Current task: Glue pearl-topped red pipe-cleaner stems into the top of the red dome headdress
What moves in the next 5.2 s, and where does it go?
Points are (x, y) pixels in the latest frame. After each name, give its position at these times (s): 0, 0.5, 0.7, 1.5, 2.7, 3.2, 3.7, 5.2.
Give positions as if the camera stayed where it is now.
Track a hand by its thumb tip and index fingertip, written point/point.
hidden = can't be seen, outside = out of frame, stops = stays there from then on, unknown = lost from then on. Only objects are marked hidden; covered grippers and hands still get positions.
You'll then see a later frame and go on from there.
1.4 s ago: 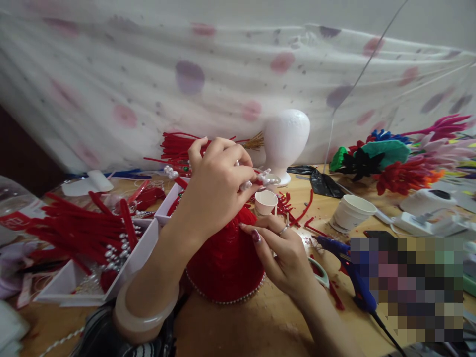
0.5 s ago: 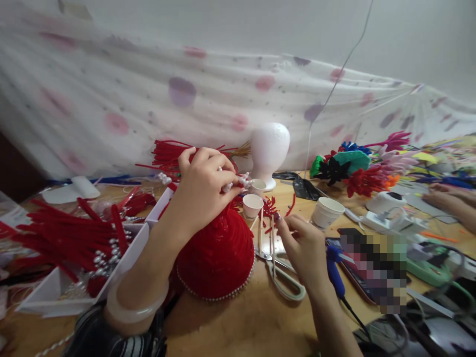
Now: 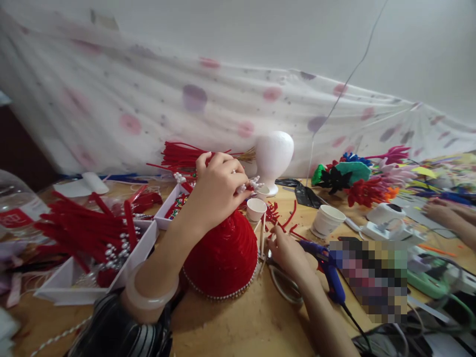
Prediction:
wooden skewer: (285, 243) (293, 235) (296, 248) (278, 273) (276, 274) (279, 282) (269, 292) (275, 279)
right hand: (271, 242)/(268, 236) (283, 230)/(283, 223) (290, 226)/(279, 231) (261, 244)/(250, 244) (257, 242)/(251, 256) (259, 249)/(254, 261) (254, 250)/(248, 269) (253, 255)/(249, 250)

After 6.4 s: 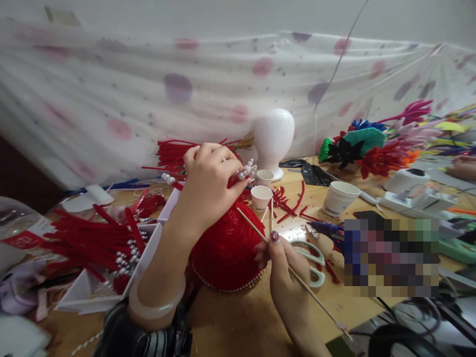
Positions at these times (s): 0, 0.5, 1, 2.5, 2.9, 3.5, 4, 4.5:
wooden skewer: (291, 270) (291, 257) (299, 261) (294, 275) (308, 265) (300, 254) (294, 255) (296, 260)
right hand: (274, 236)/(258, 256) (277, 234)/(262, 249) (283, 233)/(266, 229) (270, 238)/(251, 234) (288, 229)/(267, 228) (284, 227)/(268, 227) (279, 226)/(263, 228) (268, 231)/(261, 249)

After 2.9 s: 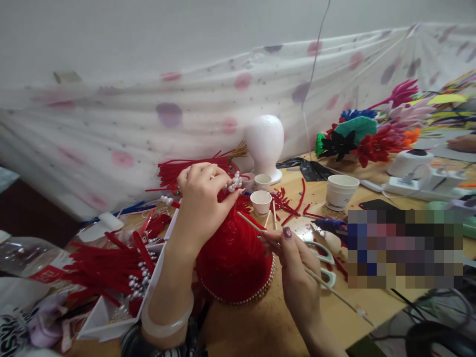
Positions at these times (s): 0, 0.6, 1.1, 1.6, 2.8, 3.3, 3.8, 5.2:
wooden skewer: (302, 266) (298, 257) (293, 258) (295, 264) (274, 247) (287, 241) (299, 235) (278, 259)
left hand: (235, 188)/(233, 190) (234, 188)/(233, 190) (234, 189)/(232, 189) (233, 189)/(231, 189) (231, 185)/(229, 186) (230, 184)/(229, 188) (230, 180)/(227, 185) (229, 188)/(228, 159)
right hand: (282, 232)/(264, 233) (281, 230)/(267, 232) (275, 230)/(262, 233) (265, 236)/(262, 256) (276, 240)/(263, 250) unknown

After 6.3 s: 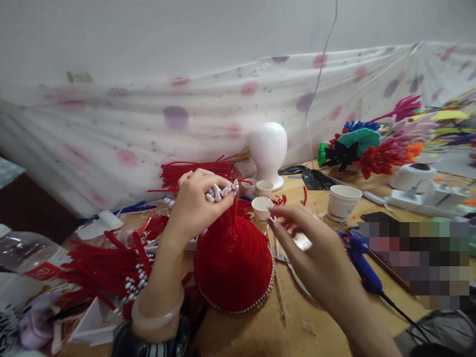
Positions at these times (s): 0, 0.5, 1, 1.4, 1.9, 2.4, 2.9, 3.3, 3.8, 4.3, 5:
blue hot glue gun: (357, 253) (344, 267) (328, 285) (274, 240) (273, 235) (275, 232) (271, 235) (269, 227) (352, 246) (360, 257) (360, 257)

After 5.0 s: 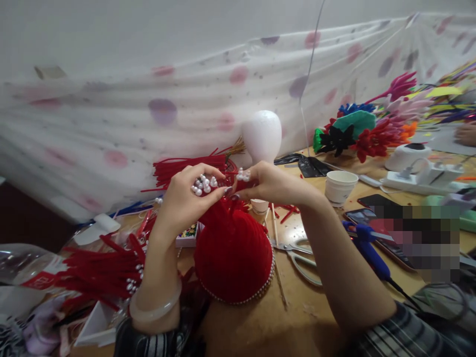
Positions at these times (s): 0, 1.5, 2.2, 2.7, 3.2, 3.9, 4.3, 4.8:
left hand: (225, 188)/(223, 179) (221, 196)/(221, 193) (216, 194)/(221, 185) (217, 195)/(214, 196) (224, 193)/(220, 183) (226, 191)/(224, 183) (223, 192)/(222, 189) (226, 193)/(222, 192)
right hand: (234, 198)/(235, 201) (238, 203)/(250, 206) (230, 197)/(227, 198) (233, 199)/(233, 202) (230, 200)/(225, 204) (229, 199)/(229, 201) (230, 198)/(233, 205) (231, 199)/(235, 204)

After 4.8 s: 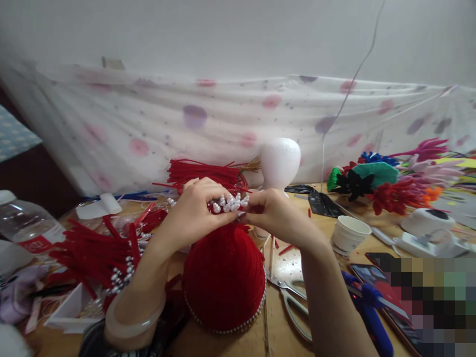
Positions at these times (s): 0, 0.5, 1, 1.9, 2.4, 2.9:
bunch of pearl-topped red pipe-cleaner stems: (230, 204) (233, 210) (231, 208) (225, 202) (222, 202) (219, 203)
right hand: (239, 219)/(242, 225) (242, 222)/(246, 226) (239, 225)/(248, 227) (263, 216)/(247, 221) unknown

